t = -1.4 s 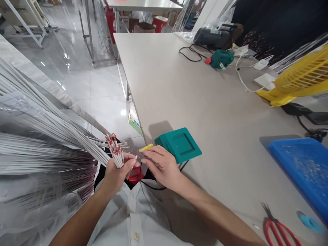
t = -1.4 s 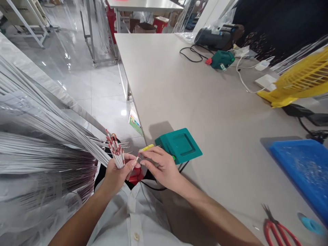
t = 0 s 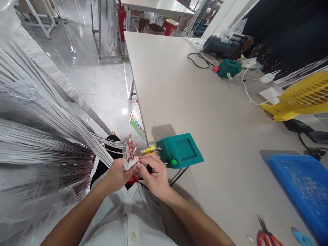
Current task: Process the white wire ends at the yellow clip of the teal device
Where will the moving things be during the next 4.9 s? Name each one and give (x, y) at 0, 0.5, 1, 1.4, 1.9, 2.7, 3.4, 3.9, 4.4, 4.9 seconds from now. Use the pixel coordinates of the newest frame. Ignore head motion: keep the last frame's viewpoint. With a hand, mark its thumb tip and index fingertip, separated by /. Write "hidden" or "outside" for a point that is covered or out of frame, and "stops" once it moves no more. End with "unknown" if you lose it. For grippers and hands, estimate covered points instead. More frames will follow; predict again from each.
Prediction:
bundle of white wires with red tips: (129, 161) (126, 160) (132, 166) (129, 159) (125, 158) (115, 160) (123, 166) (122, 164) (123, 164) (115, 163)
small metal blade: (148, 167) hidden hidden hidden (158, 165) hidden hidden hidden hidden hidden
left hand: (140, 169)/(142, 168) (136, 163)/(139, 162) (138, 171)/(134, 178) (140, 167)/(132, 177) (137, 166)/(138, 169) (132, 167)/(134, 169) (138, 166)/(139, 169) (137, 165)/(138, 168) (136, 166)/(136, 164) (133, 162)/(134, 163)
right hand: (140, 163)/(138, 168) (141, 164)/(139, 166) (143, 168)/(139, 171) (146, 175)/(140, 178) (148, 163)/(143, 161) (137, 163)/(136, 165) (142, 165)/(140, 165) (148, 168)/(146, 174) (137, 166)/(136, 160) (141, 160)/(139, 165)

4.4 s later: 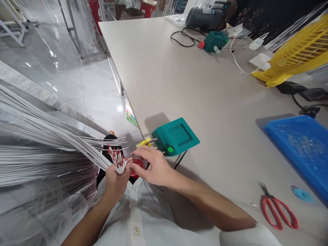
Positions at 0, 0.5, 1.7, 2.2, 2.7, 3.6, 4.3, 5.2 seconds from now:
bundle of white wires with red tips: (119, 164) (111, 164) (119, 156) (121, 152) (128, 151) (123, 153) (116, 158) (125, 161)
left hand: (132, 163)/(134, 161) (129, 160)/(131, 160) (133, 157)/(130, 148) (136, 153)/(132, 144) (139, 154)/(137, 148) (135, 154)/(130, 144) (133, 157)/(133, 159) (138, 164)/(137, 153)
right hand: (133, 163)/(132, 158) (137, 156)/(136, 162) (152, 144)/(145, 136) (150, 145)/(150, 145) (150, 143)/(152, 144) (147, 153)/(143, 135) (137, 159)/(134, 155) (137, 158)/(136, 164)

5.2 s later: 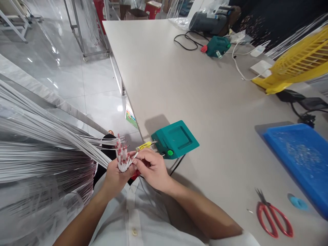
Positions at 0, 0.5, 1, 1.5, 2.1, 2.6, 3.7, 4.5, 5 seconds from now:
bundle of white wires with red tips: (123, 161) (109, 164) (114, 164) (125, 163) (116, 159) (110, 162) (110, 162) (114, 165) (115, 159)
small metal blade: hidden (129, 161) (139, 160) hidden hidden hidden hidden hidden hidden
left hand: (137, 165)/(136, 154) (123, 159)/(127, 156) (126, 161)/(128, 161) (133, 167)/(132, 172) (131, 162)/(133, 164) (128, 168)/(128, 172) (128, 166)/(129, 168) (130, 162)/(133, 162) (130, 158)/(133, 157)
right hand: (135, 159)/(135, 165) (129, 164)/(129, 169) (131, 159)/(128, 159) (136, 166)/(138, 168) (142, 155)/(137, 154) (130, 168)/(130, 170) (132, 163)/(129, 166) (134, 162)/(132, 160) (139, 160)/(137, 157)

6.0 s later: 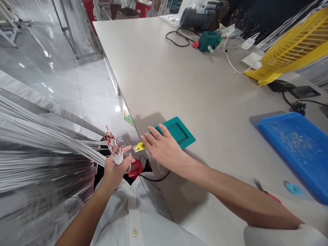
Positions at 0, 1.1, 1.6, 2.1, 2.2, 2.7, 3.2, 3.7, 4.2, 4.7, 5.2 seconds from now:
bundle of white wires with red tips: (117, 154) (120, 150) (110, 155) (111, 161) (111, 161) (118, 161) (100, 157) (111, 162) (119, 164) (108, 158) (112, 159)
small metal blade: hidden hidden hidden hidden hidden (137, 166) (139, 165) (141, 164) (143, 163) (142, 161) (142, 160)
left hand: (131, 156)/(129, 145) (134, 152)/(130, 143) (127, 157)/(122, 150) (128, 161)/(128, 164) (128, 162)/(129, 165) (133, 166)/(131, 166) (118, 154)/(121, 149) (125, 157)/(128, 156) (131, 166)/(132, 170) (125, 161)/(126, 164) (130, 164)/(133, 167)
right hand: (150, 143)/(141, 139) (139, 151)/(133, 134) (137, 156)/(132, 147) (131, 158)/(128, 162) (132, 156)/(129, 162) (126, 165)/(121, 162) (131, 157)/(132, 164) (132, 160)/(127, 162) (135, 163)/(134, 168) (141, 157)/(134, 157) (134, 162)/(128, 160)

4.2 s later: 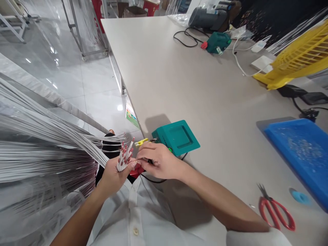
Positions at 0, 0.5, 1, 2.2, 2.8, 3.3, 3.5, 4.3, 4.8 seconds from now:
bundle of white wires with red tips: (123, 161) (112, 155) (117, 156) (116, 157) (122, 159) (126, 161) (127, 161) (119, 159) (122, 160)
left hand: (136, 163)/(136, 167) (130, 158)/(130, 162) (135, 162)/(137, 164) (132, 159)/(133, 160) (131, 160)/(131, 159) (133, 162)/(133, 162) (134, 162)/(135, 163) (132, 159)/(132, 158) (132, 160)/(131, 157)
right hand: (139, 160)/(138, 165) (147, 155)/(139, 154) (140, 159)/(133, 157) (137, 157)/(136, 158) (143, 152)/(139, 149) (139, 159)/(136, 159) (141, 155)/(138, 157) (141, 158)/(137, 157) (137, 155)/(136, 159)

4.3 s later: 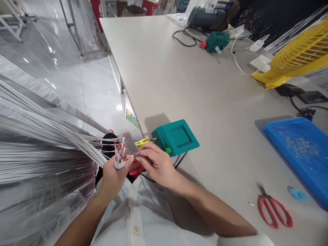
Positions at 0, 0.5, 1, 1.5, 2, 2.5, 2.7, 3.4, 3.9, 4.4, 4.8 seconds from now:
bundle of white wires with red tips: (119, 159) (122, 160) (116, 161) (121, 163) (119, 161) (123, 162) (122, 160) (120, 159) (120, 159) (118, 159) (126, 164)
left hand: (132, 159)/(133, 157) (132, 160)/(131, 157) (130, 158)/(131, 156) (132, 161)/(132, 160) (131, 162)/(132, 160) (133, 163)/(133, 161) (133, 163)/(134, 163) (134, 162)/(135, 162) (134, 162)/(135, 166) (133, 161)/(134, 162) (135, 166)/(136, 167)
right hand: (141, 157)/(137, 157) (137, 155)/(136, 159) (137, 154)/(136, 155) (137, 157)/(134, 155) (142, 151)/(138, 152) (138, 160)/(137, 162) (138, 160)/(136, 163) (140, 164)/(136, 157) (141, 162)/(139, 162) (145, 158)/(140, 156) (140, 159)/(140, 159)

